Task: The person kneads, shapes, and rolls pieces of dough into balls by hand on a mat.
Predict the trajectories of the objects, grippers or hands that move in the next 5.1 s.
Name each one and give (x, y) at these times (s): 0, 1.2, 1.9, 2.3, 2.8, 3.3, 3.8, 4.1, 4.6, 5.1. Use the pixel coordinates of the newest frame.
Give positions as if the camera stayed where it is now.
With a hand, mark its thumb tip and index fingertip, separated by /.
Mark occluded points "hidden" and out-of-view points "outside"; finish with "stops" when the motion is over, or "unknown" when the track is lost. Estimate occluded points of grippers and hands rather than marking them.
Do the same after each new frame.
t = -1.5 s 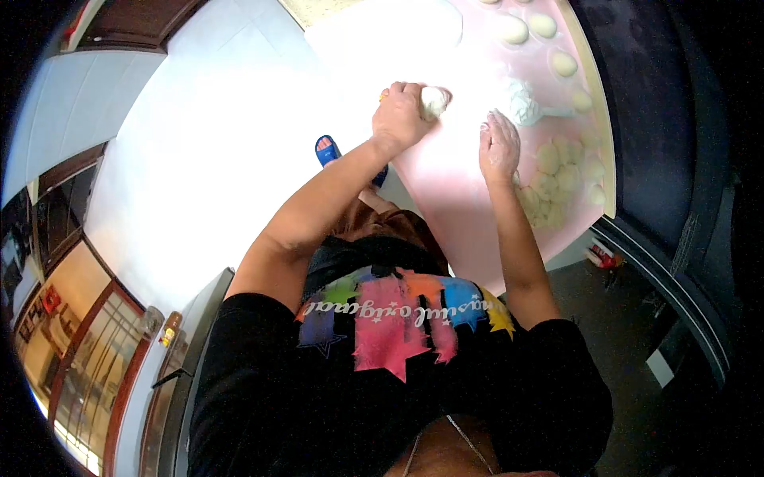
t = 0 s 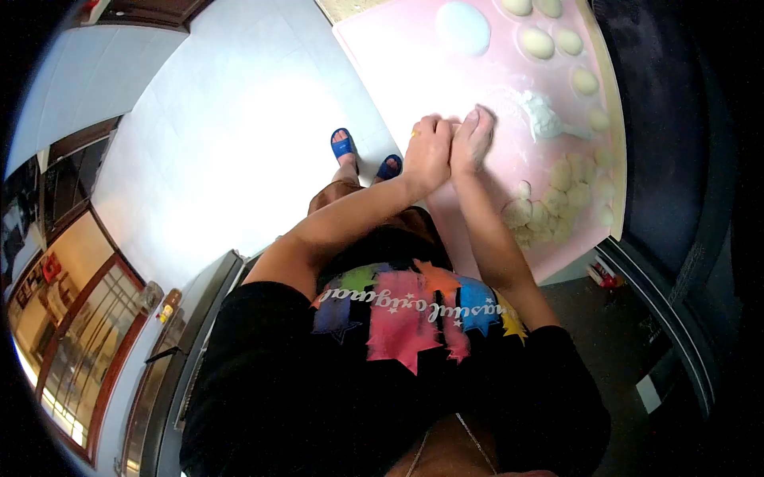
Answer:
piece of pale dough: (454, 129) (469, 112) (468, 113) (458, 113) (453, 124) (468, 116) (463, 110) (454, 125) (462, 111) (461, 114)
left hand: (450, 146)/(453, 119) (463, 129)/(454, 101) (457, 127)/(456, 100) (449, 128)/(449, 97) (449, 150)/(450, 117) (463, 129)/(466, 90) (464, 118)/(471, 83) (454, 151)/(453, 118) (467, 123)/(458, 94) (458, 129)/(456, 95)
right hand: (475, 105)/(477, 103) (481, 69)/(476, 72) (482, 69)/(473, 73) (472, 81)/(477, 74) (471, 101)/(477, 96) (487, 70)/(471, 73) (467, 65)/(474, 60) (467, 99)/(470, 96) (466, 65)/(465, 65) (476, 80)/(481, 75)

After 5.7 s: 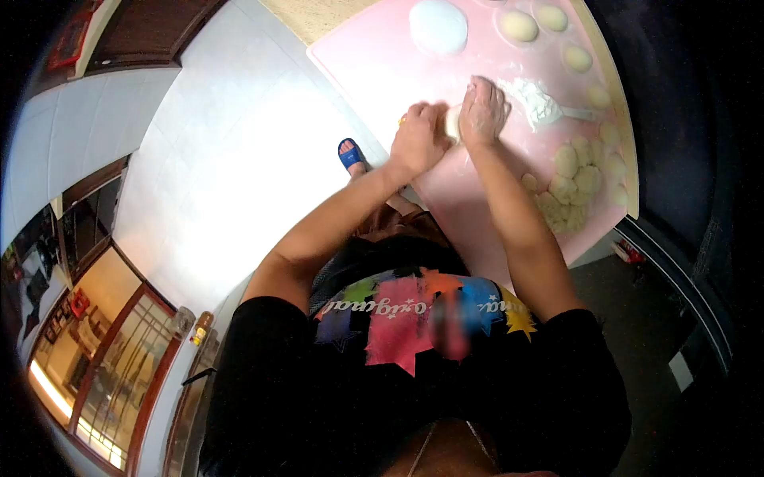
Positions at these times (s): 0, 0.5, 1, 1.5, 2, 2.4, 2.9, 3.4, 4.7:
piece of pale dough: (454, 123) (450, 130) (463, 112) (460, 111) (449, 114) (452, 123) (458, 107) (450, 114) (454, 130)
left hand: (453, 145)/(445, 107) (451, 159)/(449, 119) (457, 128)/(451, 101) (461, 121)/(451, 93) (451, 135)/(445, 100) (453, 141)/(447, 110) (457, 118)/(447, 90) (450, 135)/(443, 105) (454, 144)/(456, 101)
right hand: (470, 89)/(474, 81) (460, 109)/(467, 101) (468, 72)/(458, 76) (453, 64)/(461, 62) (461, 82)/(468, 73) (461, 87)/(459, 89) (452, 62)/(458, 58) (458, 79)/(463, 71) (459, 86)/(465, 76)

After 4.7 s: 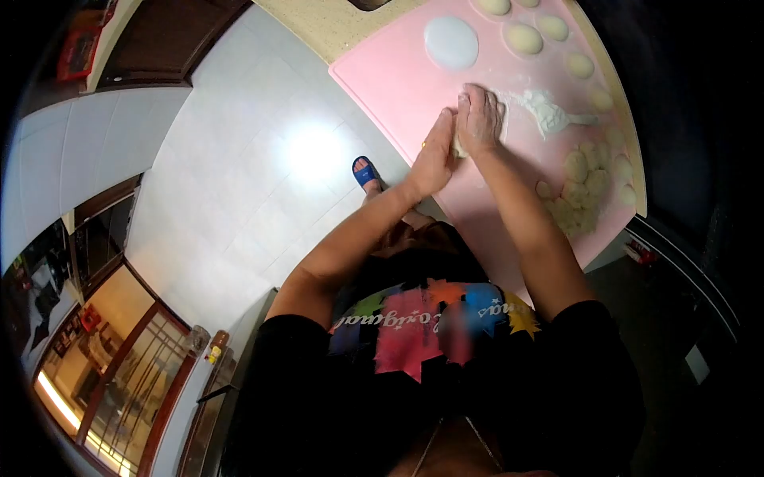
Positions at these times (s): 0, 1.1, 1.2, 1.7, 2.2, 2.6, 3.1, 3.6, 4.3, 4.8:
piece of pale dough: (458, 142) (457, 149) (454, 146) (463, 124) (459, 121) (454, 144) (461, 129) stops
left hand: (459, 156)/(459, 113) (456, 160)/(455, 130) (454, 167)/(452, 135) (459, 141)/(451, 115) (460, 130)/(452, 103) (457, 166)/(448, 134) (461, 150)/(449, 120) (459, 132)/(445, 103) (462, 138)/(450, 106) (461, 149)/(450, 114)
right hand: (461, 98)/(466, 87) (464, 106)/(465, 103) (465, 117)/(471, 110) (459, 84)/(458, 84) (454, 83)/(459, 77) (461, 120)/(470, 106) (460, 93)/(453, 87) (449, 79)/(461, 55) (452, 78)/(470, 54) (467, 94)/(485, 73)

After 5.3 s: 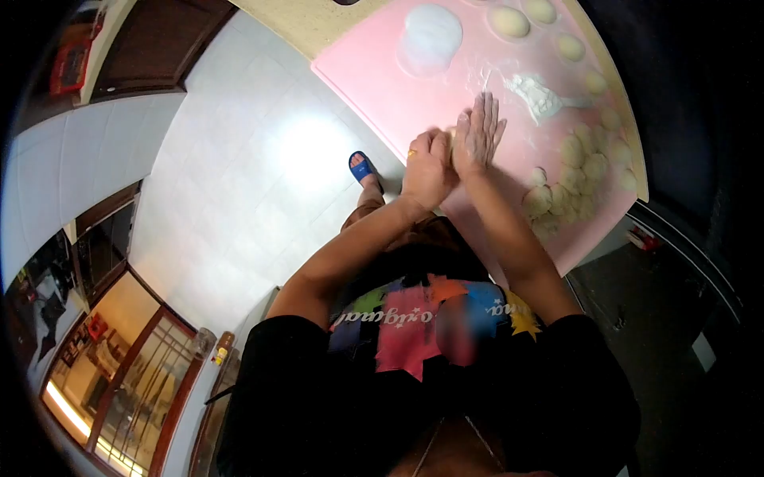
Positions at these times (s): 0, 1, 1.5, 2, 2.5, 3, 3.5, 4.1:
piece of pale dough: (451, 141) (461, 123) (450, 129) (450, 144) (462, 131) (461, 125) (456, 132) (448, 143)
left hand: (456, 168)/(446, 129) (461, 134)/(448, 101) (452, 147)/(444, 113) (452, 167)/(447, 128) (459, 149)/(454, 117) (463, 135)/(450, 103) (456, 151)/(448, 113) (449, 161)/(445, 123)
right hand: (462, 112)/(481, 93) (451, 77)/(464, 53) (456, 91)/(472, 67) (458, 115)/(471, 93) (455, 94)/(464, 70) (450, 82)/(464, 55) (460, 96)/(475, 71) (457, 109)/(472, 84)

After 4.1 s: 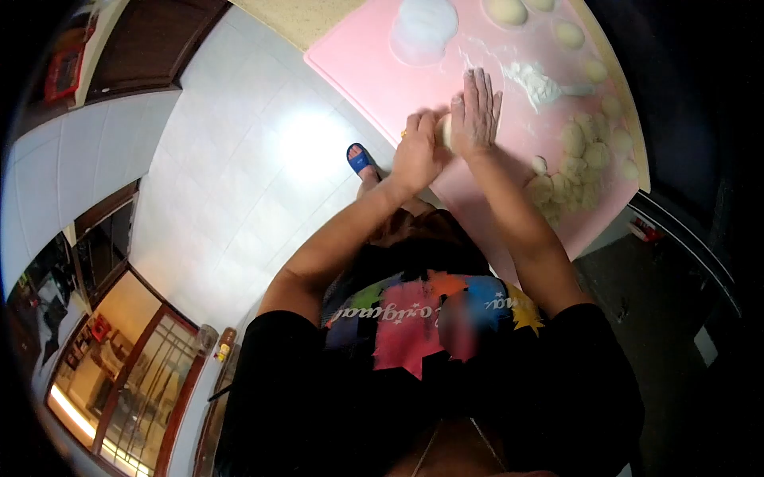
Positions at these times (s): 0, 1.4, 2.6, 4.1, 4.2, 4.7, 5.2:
piece of pale dough: (446, 132) (450, 116) (446, 132) (454, 110) (456, 109) (452, 115) (445, 133)
left hand: (448, 150)/(443, 112) (447, 136)/(445, 97) (453, 152)/(442, 113) (455, 126)/(444, 89) (460, 125)/(447, 89) (449, 133)/(445, 95) (445, 158)/(442, 118)
right hand: (455, 97)/(471, 72) (451, 80)/(467, 54) (456, 98)/(471, 75) (451, 68)/(466, 43) (446, 66)/(452, 41) (453, 75)/(468, 50) (456, 100)/(473, 78)

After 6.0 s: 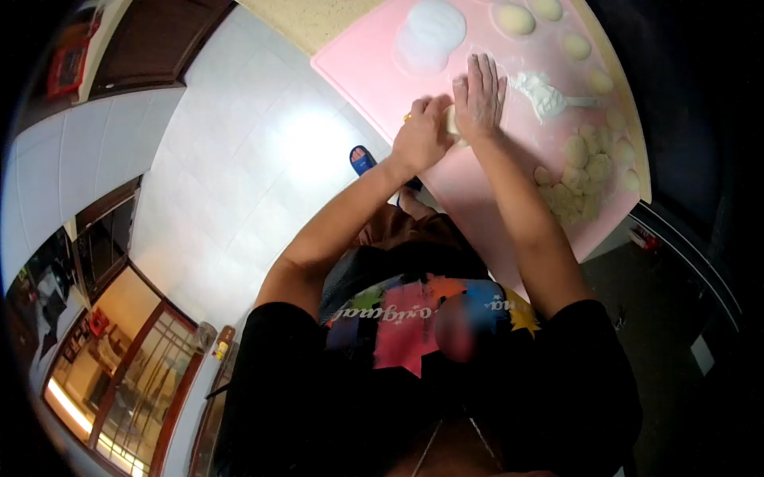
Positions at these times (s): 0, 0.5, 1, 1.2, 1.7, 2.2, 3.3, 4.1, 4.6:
piece of pale dough: (452, 123) (448, 140) (458, 127) (446, 137) (455, 133) (457, 111) (450, 125) (458, 114) (450, 129)
left hand: (450, 138)/(448, 100) (453, 164)/(446, 124) (459, 153)/(449, 113) (448, 160)/(445, 118) (455, 154)/(449, 119) (462, 131)/(448, 96) (451, 144)/(442, 106) (461, 133)/(447, 92) (456, 150)/(447, 109)
right hand: (454, 80)/(471, 57) (458, 109)/(477, 87) (459, 91)/(467, 74) (455, 102)/(473, 81) (462, 100)/(471, 81) (450, 67)/(458, 43) (451, 85)/(469, 61) (453, 75)/(466, 50) (456, 93)/(470, 69)

